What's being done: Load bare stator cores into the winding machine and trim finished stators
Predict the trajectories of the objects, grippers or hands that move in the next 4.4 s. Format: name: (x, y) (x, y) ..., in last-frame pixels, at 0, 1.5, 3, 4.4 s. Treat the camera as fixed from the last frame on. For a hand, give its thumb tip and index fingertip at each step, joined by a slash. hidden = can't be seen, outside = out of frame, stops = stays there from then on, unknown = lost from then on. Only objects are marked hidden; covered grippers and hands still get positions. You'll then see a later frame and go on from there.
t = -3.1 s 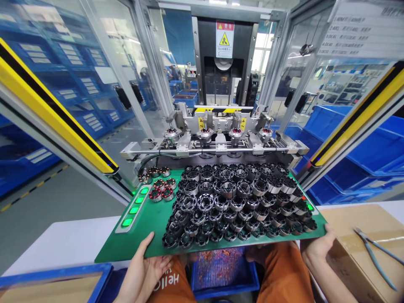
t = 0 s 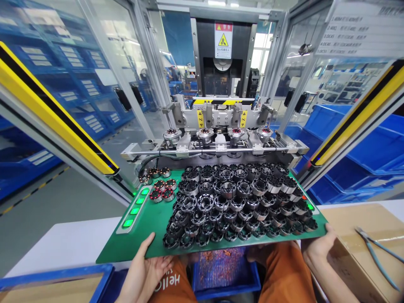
left hand: (161, 235)/(162, 240) (162, 235)/(162, 242) (162, 234)/(162, 240) (170, 240)/(176, 251)

